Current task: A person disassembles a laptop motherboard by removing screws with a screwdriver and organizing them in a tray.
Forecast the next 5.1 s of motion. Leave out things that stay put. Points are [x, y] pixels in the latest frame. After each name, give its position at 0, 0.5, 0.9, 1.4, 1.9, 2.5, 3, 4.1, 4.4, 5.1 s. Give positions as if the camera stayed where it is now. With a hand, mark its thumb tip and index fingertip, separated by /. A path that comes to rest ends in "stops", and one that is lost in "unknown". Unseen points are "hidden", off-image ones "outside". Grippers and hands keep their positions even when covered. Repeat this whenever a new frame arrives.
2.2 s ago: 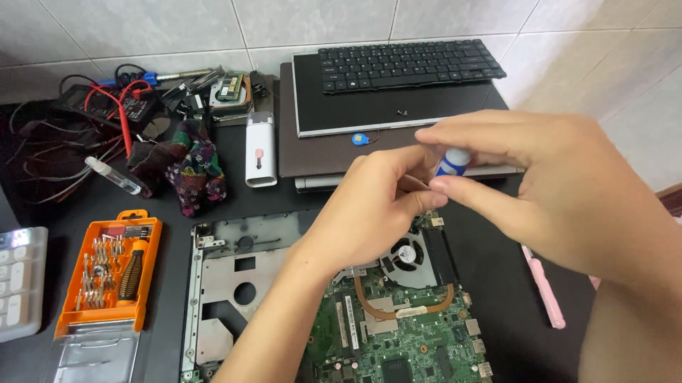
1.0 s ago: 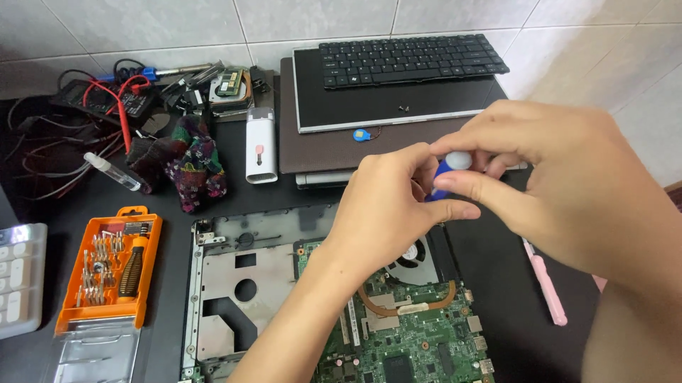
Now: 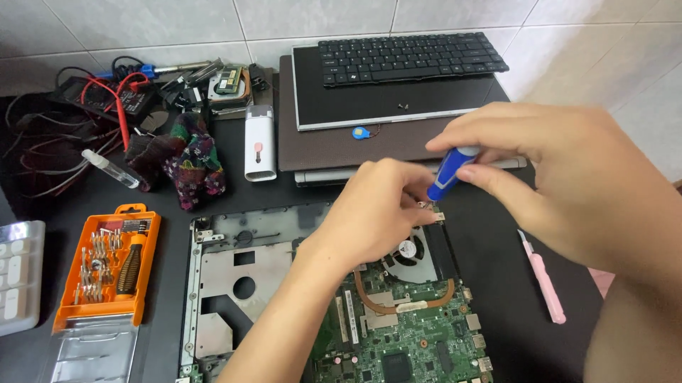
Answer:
blue and grey screwdriver: [444, 179] [441, 172] [439, 177] [438, 177] [442, 174] [441, 174] [441, 171] [361, 101] [353, 93] [338, 81]
left hand: [430, 217]/[435, 206] [425, 213]/[422, 217] [427, 212]/[421, 217] [426, 215]/[418, 220] [433, 215]/[422, 221] [432, 213]/[421, 218] [432, 211]/[421, 212] [377, 154]/[359, 172] [369, 147]/[345, 168] [353, 141]/[328, 162]
right hand: [464, 170]/[434, 150] [452, 179]/[431, 137] [454, 172]/[432, 139] [456, 173]/[431, 141] [457, 187]/[429, 133] [457, 168]/[437, 138] [466, 159]/[437, 118] [424, 223]/[434, 230] [422, 222]/[430, 228] [422, 218]/[426, 229]

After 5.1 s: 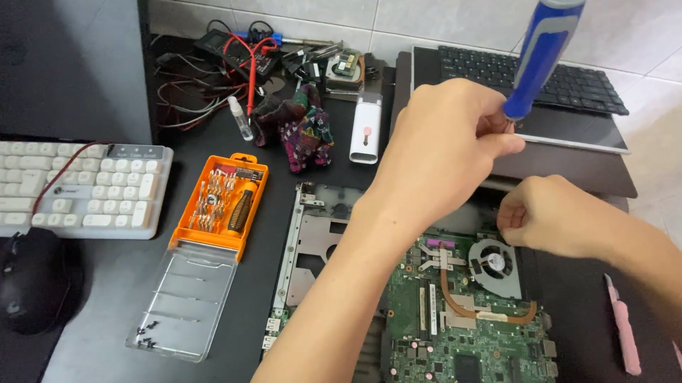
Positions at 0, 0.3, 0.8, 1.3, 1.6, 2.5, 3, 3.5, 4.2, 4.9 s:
blue and grey screwdriver: [530, 83] [531, 86] [538, 88] [538, 89] [535, 88] [538, 100] [537, 103] [515, 96] [484, 83] [525, 110]
left hand: [517, 142]/[489, 156] [518, 143]/[496, 153] [524, 145]/[502, 160] [525, 147]/[505, 159] [525, 146]/[504, 160] [527, 156]/[509, 168] [528, 159]/[508, 173] [518, 148]/[498, 160] [503, 134]/[475, 153] [525, 160]/[514, 174]
right hand: [515, 234]/[516, 245] [519, 239]/[531, 246] [512, 230]/[510, 242] [515, 225]/[524, 237] [513, 219]/[510, 232] [501, 227]/[517, 236] [512, 231]/[509, 230] [527, 183]/[529, 182] [526, 126]/[521, 133] [633, 108]/[610, 97]

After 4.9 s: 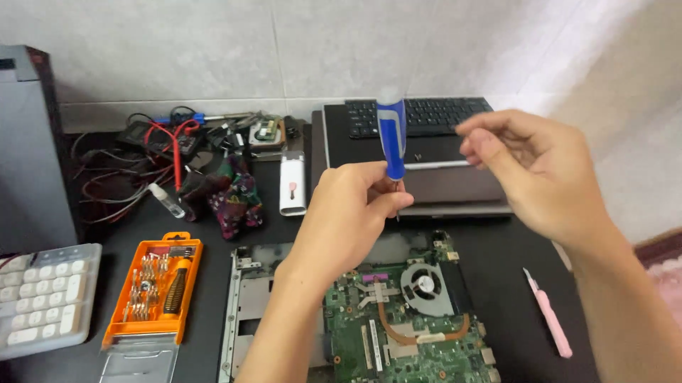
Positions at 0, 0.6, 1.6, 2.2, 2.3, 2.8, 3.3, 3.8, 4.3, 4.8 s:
blue and grey screwdriver: [394, 154] [438, 233] [363, 270] [359, 274] [360, 273] [361, 272] [363, 271] [365, 271] [364, 270] [374, 279]
left hand: [407, 194]/[399, 208] [425, 268]/[412, 272] [361, 299]/[360, 306] [343, 290]/[345, 312] [345, 290]/[348, 310] [347, 292]/[352, 307] [346, 293]/[360, 298] [347, 294]/[359, 295] [348, 294]/[361, 293] [341, 294]/[359, 297]
right hand: [472, 139]/[458, 131] [460, 233]/[441, 201] [344, 291]/[377, 278] [342, 297]/[372, 277] [341, 298]/[373, 277] [344, 295]/[375, 275] [340, 295]/[383, 275] [344, 287]/[400, 277] [344, 285]/[399, 276] [338, 292]/[414, 285]

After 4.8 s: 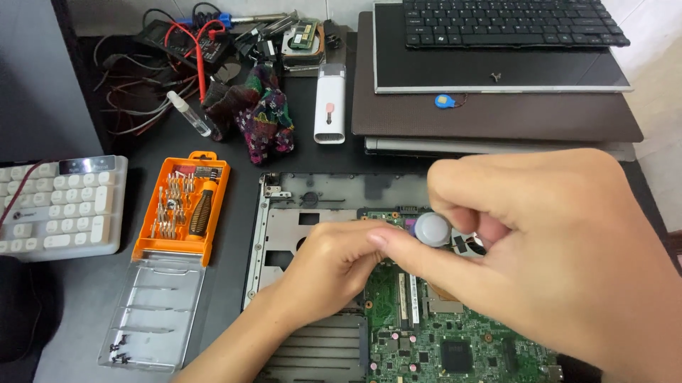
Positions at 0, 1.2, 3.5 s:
blue and grey screwdriver: [430, 229] [434, 215] [422, 210]
left hand: [385, 240]/[406, 246] [397, 243]/[414, 244] [411, 244]/[421, 237]
right hand: [386, 239]/[497, 244] [403, 224]/[493, 236] unknown

